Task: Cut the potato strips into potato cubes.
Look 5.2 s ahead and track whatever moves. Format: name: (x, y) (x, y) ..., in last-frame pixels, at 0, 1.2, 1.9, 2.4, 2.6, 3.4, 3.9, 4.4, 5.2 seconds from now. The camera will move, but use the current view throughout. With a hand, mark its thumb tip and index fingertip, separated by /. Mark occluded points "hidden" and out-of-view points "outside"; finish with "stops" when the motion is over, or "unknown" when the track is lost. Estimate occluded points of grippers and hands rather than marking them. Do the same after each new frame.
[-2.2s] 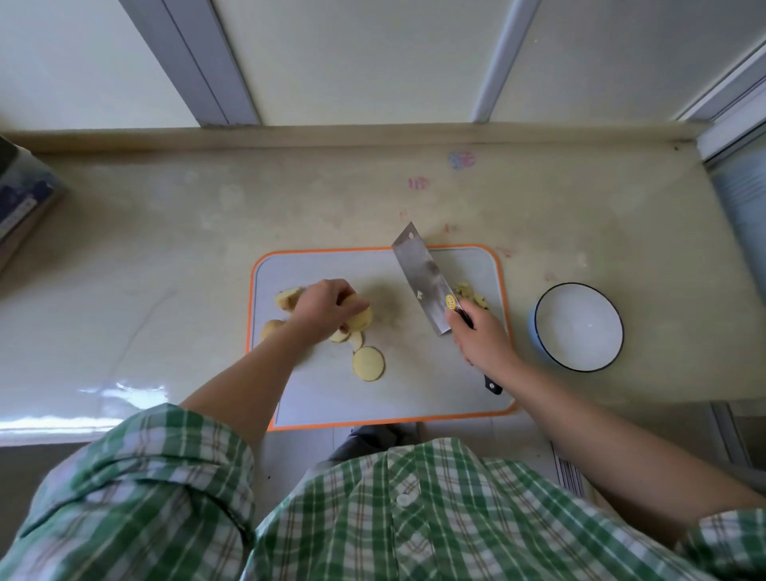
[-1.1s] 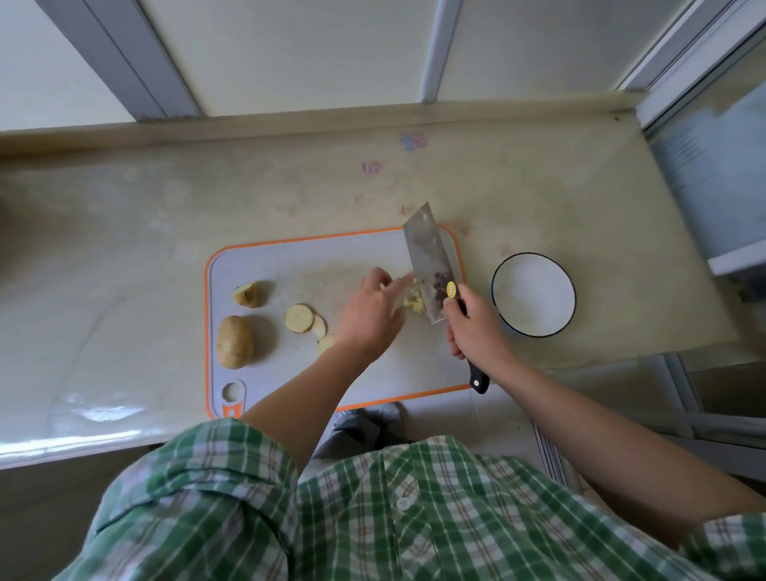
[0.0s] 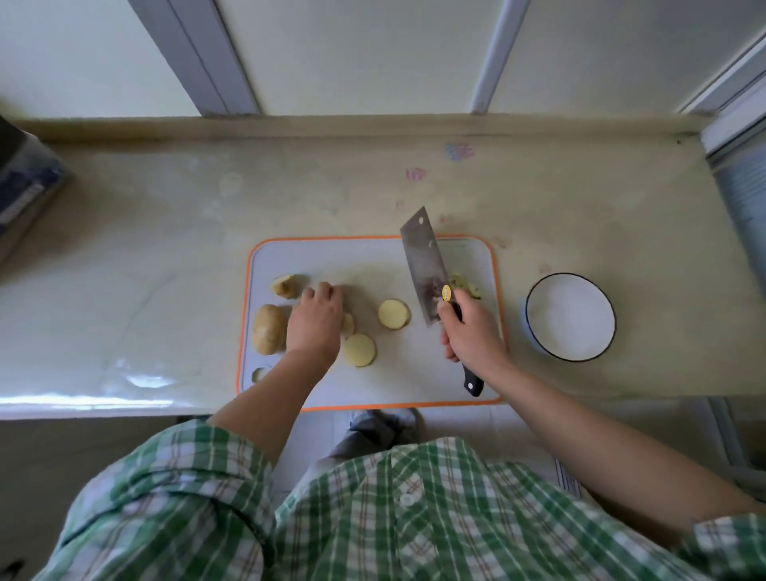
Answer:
cleaver with black handle: (433, 281) (433, 300) (417, 313) (414, 303) (412, 302) (409, 296) (405, 302) (408, 296) (396, 303)
left hand: (325, 314)/(335, 288) (402, 324)/(394, 297) (392, 317)/(381, 306) (390, 307)/(381, 307) (391, 307)/(383, 307) (390, 310)/(384, 308) (390, 310)/(384, 309) (384, 311)/(383, 307) (383, 311)/(384, 309)
right hand: (442, 301)/(440, 312) (448, 320)/(454, 335) (434, 336)/(441, 343) (431, 318)/(441, 330) (430, 320)/(438, 331) (423, 317)/(430, 328) (419, 324)/(424, 335) (421, 317)/(428, 329) (408, 329)/(411, 331)

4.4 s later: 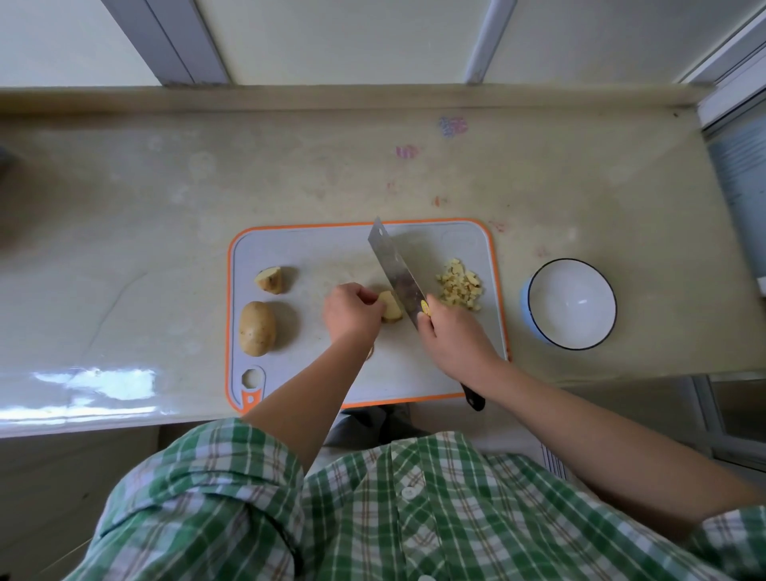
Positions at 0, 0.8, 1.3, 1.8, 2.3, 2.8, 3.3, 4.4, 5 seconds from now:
cleaver with black handle: (407, 289) (393, 295) (396, 293) (389, 294) (391, 296) (385, 293) (430, 270) (361, 291) (393, 250)
left hand: (380, 303)/(379, 300) (379, 303)/(380, 301) (380, 305)/(378, 304) (382, 305)/(379, 307) (378, 310)/(377, 311) (377, 308)/(379, 311) (384, 321)/(385, 305) (344, 281)/(351, 289) (358, 234)/(368, 239)
right hand: (421, 310)/(429, 323) (408, 323)/(410, 324) (412, 312)/(420, 324) (402, 320)/(408, 325) (407, 316)/(416, 327) (399, 319)/(407, 328) (442, 290)/(451, 302) (392, 319)/(378, 285) (427, 292)/(413, 256)

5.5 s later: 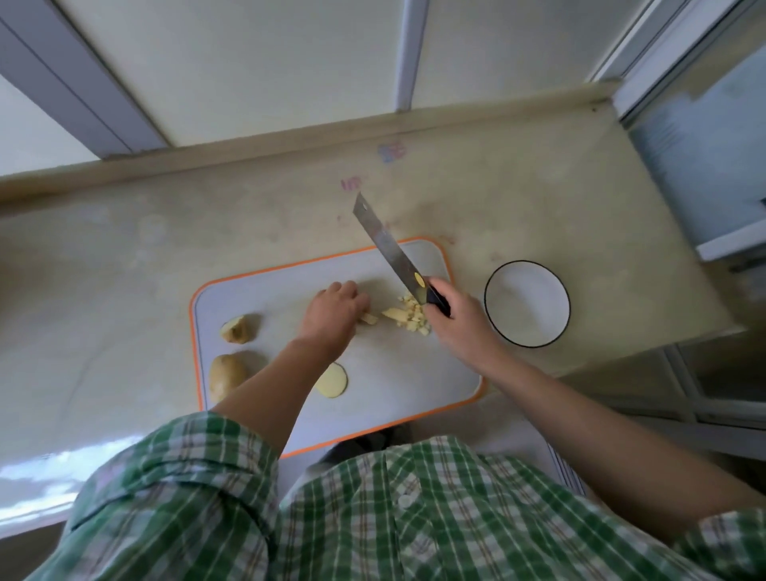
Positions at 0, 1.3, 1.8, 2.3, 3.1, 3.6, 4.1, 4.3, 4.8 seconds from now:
cleaver with black handle: (401, 264) (381, 290) (429, 261) (433, 268) (363, 305) (365, 300) (373, 289) (371, 293) (370, 302)
potato slice stack: (365, 316) (347, 328) (395, 320) (374, 321) (345, 324) (347, 323) stops
left hand: (347, 316)/(362, 303) (348, 339)/(344, 309) (383, 329)/(399, 304) (391, 311)/(386, 299) (314, 328)/(310, 318) (339, 345)/(335, 328) (329, 303)/(322, 302) (330, 299)/(330, 286) (351, 340)/(337, 303)
right hand: (427, 305)/(415, 291) (409, 322)/(401, 319) (444, 303)/(438, 305) (449, 312)/(451, 315) (385, 345)/(383, 341) (381, 324)/(396, 337) (388, 317)/(404, 331) (387, 319)/(401, 334) (384, 329)/(397, 339)

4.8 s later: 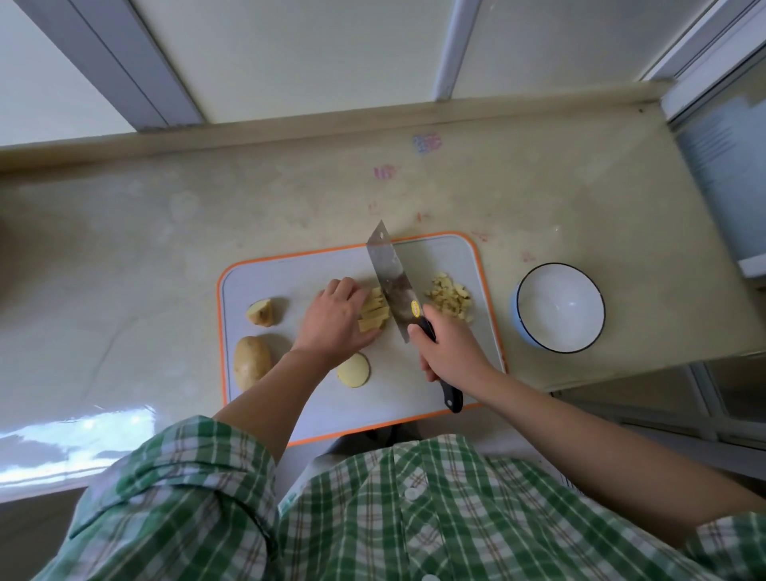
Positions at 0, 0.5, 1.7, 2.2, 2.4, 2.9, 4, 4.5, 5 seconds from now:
cleaver with black handle: (400, 295) (387, 295) (392, 286) (401, 280) (394, 285) (383, 295) (381, 295) stops
left hand: (376, 331)/(364, 293) (372, 331)/(363, 309) (371, 326)/(364, 301) (374, 307)/(370, 285) (375, 314)/(366, 292) (366, 332)/(364, 309) (362, 334)/(360, 309) stops
right hand: (413, 323)/(425, 334) (403, 321)/(413, 331) (409, 314)/(416, 320) (418, 307)/(425, 313) (409, 315)/(417, 322) (393, 323)/(397, 317) (392, 323)/(395, 324) stops

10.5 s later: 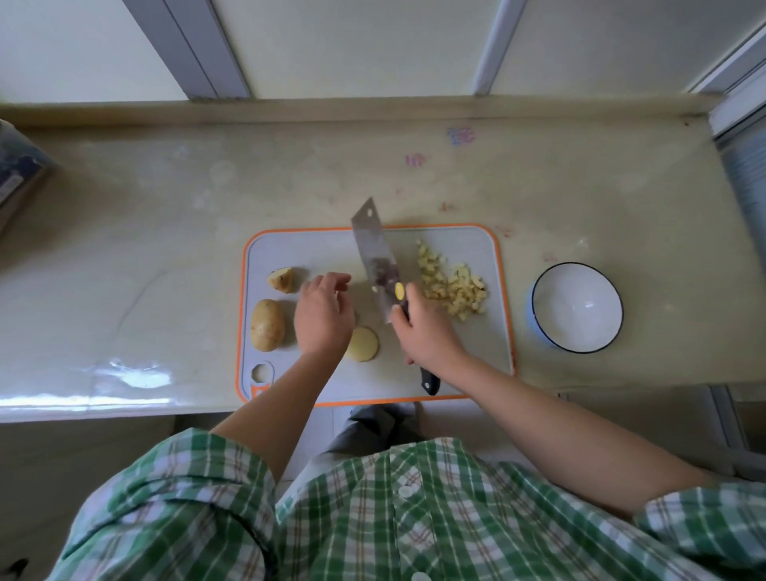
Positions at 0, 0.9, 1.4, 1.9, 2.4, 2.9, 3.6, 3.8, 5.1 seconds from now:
cleaver with black handle: (383, 274) (420, 272) (410, 286) (407, 288) (398, 294) (385, 279) (400, 299) (458, 300) (462, 285)
pile of diced potato: (460, 291) (460, 291) (460, 291) (460, 291) (460, 291) (460, 291) (460, 291) (481, 292) (480, 292)
left hand: (340, 296)/(347, 279) (441, 281)/(440, 304) (403, 289)/(412, 301) (401, 291)/(402, 310) (389, 297)/(392, 315) (382, 283)/(385, 301) (366, 312)/(369, 297) (372, 315)/(374, 300) (385, 311)/(384, 294)
right hand: (399, 305)/(407, 313) (434, 328)/(441, 292) (448, 312)/(431, 278) (438, 306)/(420, 272) (425, 308)/(408, 264) (418, 297)/(416, 263) (418, 330)/(428, 344) (465, 323)/(463, 332) (476, 314)/(479, 326)

